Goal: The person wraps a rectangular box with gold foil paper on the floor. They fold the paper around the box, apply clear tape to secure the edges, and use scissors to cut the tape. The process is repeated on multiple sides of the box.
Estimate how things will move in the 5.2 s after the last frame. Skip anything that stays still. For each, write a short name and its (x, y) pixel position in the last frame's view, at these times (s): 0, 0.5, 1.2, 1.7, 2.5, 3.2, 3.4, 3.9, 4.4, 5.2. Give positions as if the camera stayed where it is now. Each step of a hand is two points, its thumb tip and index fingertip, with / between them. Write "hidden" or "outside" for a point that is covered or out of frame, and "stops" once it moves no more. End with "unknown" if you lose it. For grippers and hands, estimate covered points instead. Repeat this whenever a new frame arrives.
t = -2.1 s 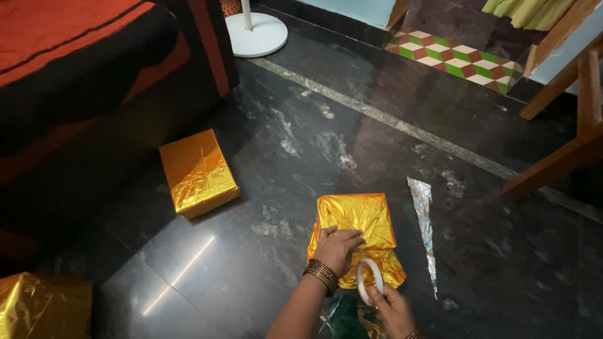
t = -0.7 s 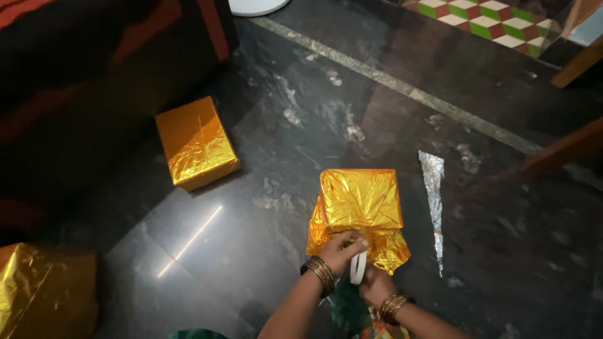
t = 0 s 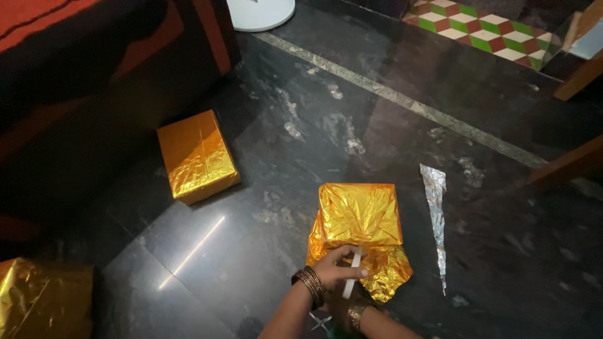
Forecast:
roll of clear tape: (352, 273) (353, 272) (352, 271) (353, 269) (351, 269) (354, 275) (354, 275) (353, 276) (351, 278) (302, 263)
small scissors: (320, 324) (351, 281) (398, 212) (379, 226) (389, 217) (397, 268) (395, 268) (392, 270) (391, 272) (357, 245)
left hand: (366, 272)/(364, 253) (368, 271)/(365, 250) (368, 268)/(363, 249) (368, 269)/(362, 250) (367, 267)/(363, 248) (368, 262)/(372, 253) (367, 265)/(372, 250) (363, 265)/(367, 255) (366, 268)/(371, 254) (318, 249)/(317, 248)
right hand: (317, 290)/(317, 274) (344, 303)/(338, 280) (430, 228)/(421, 212) (393, 241)/(361, 178) (399, 223)/(385, 199) (401, 270)/(398, 260) (398, 268)/(399, 261) (394, 272)/(393, 262) (393, 283)/(391, 265) (368, 233)/(363, 215)

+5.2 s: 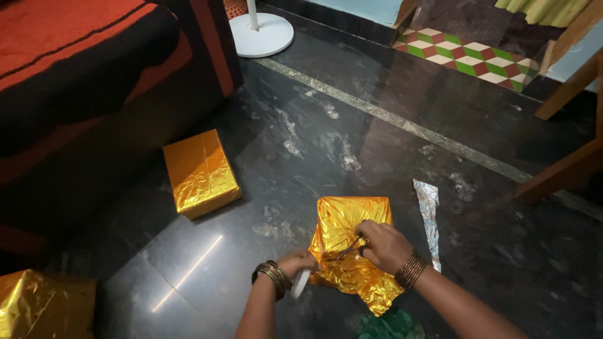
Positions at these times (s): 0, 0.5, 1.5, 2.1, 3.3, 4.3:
roll of clear tape: (301, 281) (305, 248) (333, 228) (317, 216) (324, 215) (316, 215)
small scissors: (351, 248) (359, 250) (353, 203) (357, 195) (362, 241) (337, 247)
left hand: (317, 266)/(316, 266) (323, 242)/(322, 230) (344, 249)/(341, 207) (331, 217)/(315, 215) (336, 213)/(323, 210) (326, 212)/(316, 209)
right hand: (364, 249)/(360, 231) (360, 257)/(365, 232) (347, 212)/(361, 188) (343, 214)/(365, 197) (357, 234)/(358, 236) (334, 246)/(336, 252)

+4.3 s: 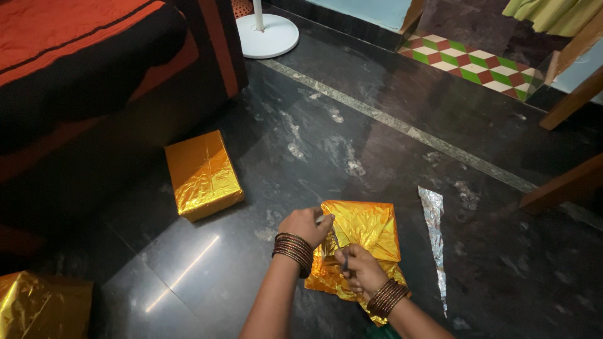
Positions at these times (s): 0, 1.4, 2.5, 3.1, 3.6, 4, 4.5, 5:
roll of clear tape: (321, 219) (364, 216) (436, 230) (422, 233) (410, 238) stops
small scissors: (341, 252) (383, 256) (479, 227) (472, 221) (445, 222) (436, 219) stops
left hand: (332, 216)/(320, 214) (344, 194)/(346, 184) (395, 212)/(402, 224) (391, 222)/(388, 229) (379, 231)/(373, 232) (378, 232)/(372, 232) (382, 232)/(367, 232) (374, 228)/(366, 225)
right hand: (339, 251)/(340, 257) (365, 261)/(392, 251) (471, 247)/(465, 221) (457, 240)/(457, 214) (436, 239)/(441, 217) (426, 236)/(434, 214) stops

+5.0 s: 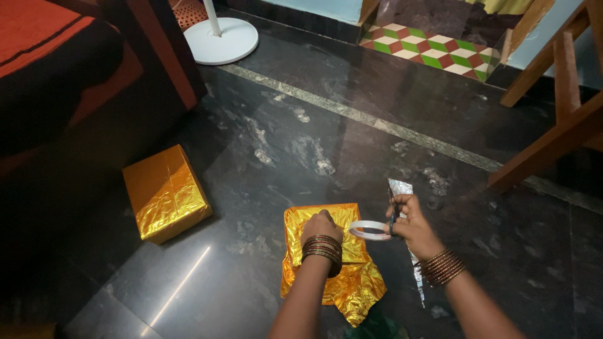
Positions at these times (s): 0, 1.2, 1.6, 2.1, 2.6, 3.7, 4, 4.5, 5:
box partly wrapped in gold foil: (325, 243) (325, 243) (325, 243) (325, 243) (325, 243) (325, 243) (327, 244) (322, 218) (334, 214)
roll of clear tape: (371, 231) (365, 216) (367, 217) (305, 198) (291, 206) (240, 240) (245, 238) (253, 233) (264, 228)
small scissors: (393, 208) (371, 262) (370, 254) (364, 254) (331, 249) hidden hidden hidden hidden
left hand: (337, 227)/(330, 224) (358, 225)/(352, 211) (359, 226)/(353, 217) (296, 194)/(306, 191) (282, 200)/(302, 201) (269, 221)/(272, 223) (290, 217)/(311, 232) (282, 218)/(289, 218) (306, 246)/(295, 220)
right hand: (390, 226)/(393, 202) (369, 272)/(387, 257) (365, 265)/(381, 253) (364, 269)/(373, 246) (335, 269)/(347, 239) (354, 218)/(367, 195) (370, 203)/(344, 217) (367, 215)/(365, 201) (359, 253)/(371, 208)

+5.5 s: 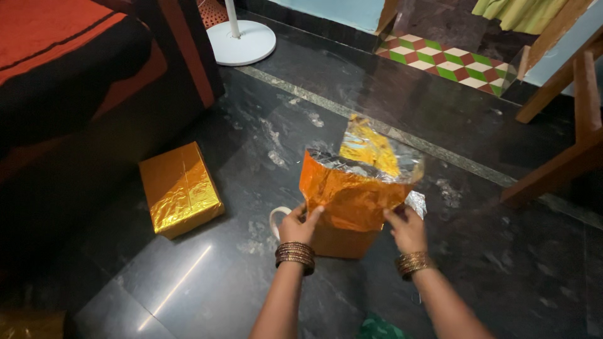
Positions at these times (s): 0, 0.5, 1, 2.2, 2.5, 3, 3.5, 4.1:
box partly wrapped in gold foil: (351, 209) (350, 205) (356, 222) (358, 230) (352, 234) (349, 234) (351, 237) (348, 228)
roll of clear tape: (282, 222) (282, 222) (282, 222) (282, 222) (282, 240) (341, 314) (392, 278) (392, 278)
left hand: (321, 210)/(306, 205) (312, 197)/(311, 196) (322, 198)/(321, 197) (311, 246)/(299, 241) (303, 234)/(297, 225) (350, 294)/(348, 290) (326, 289)/(300, 238) (343, 269)/(322, 217)
right hand: (387, 211)/(390, 211) (391, 196)/(394, 197) (384, 231)/(387, 233) (404, 197)/(386, 200) (409, 228)/(392, 226) (345, 308)/(342, 299) (417, 230)/(434, 211) (396, 213)/(372, 196)

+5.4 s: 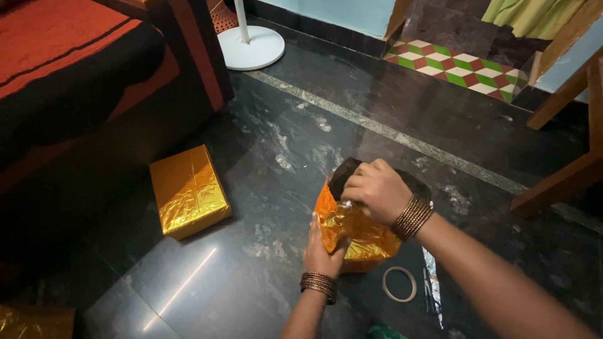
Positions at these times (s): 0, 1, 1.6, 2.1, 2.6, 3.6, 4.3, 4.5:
left hand: (348, 241)/(313, 213) (348, 237)/(315, 215) (350, 237)/(325, 218) (359, 236)/(322, 209) (360, 234)/(321, 209) (353, 238)/(328, 205) (365, 240)/(329, 211) (354, 238)/(328, 209)
right hand: (353, 202)/(341, 198) (373, 215)/(372, 182) (395, 215)/(436, 190) (397, 204)/(418, 194) (393, 213)/(419, 191) (366, 229)/(391, 215) (380, 225)/(391, 209) (373, 261)/(368, 249)

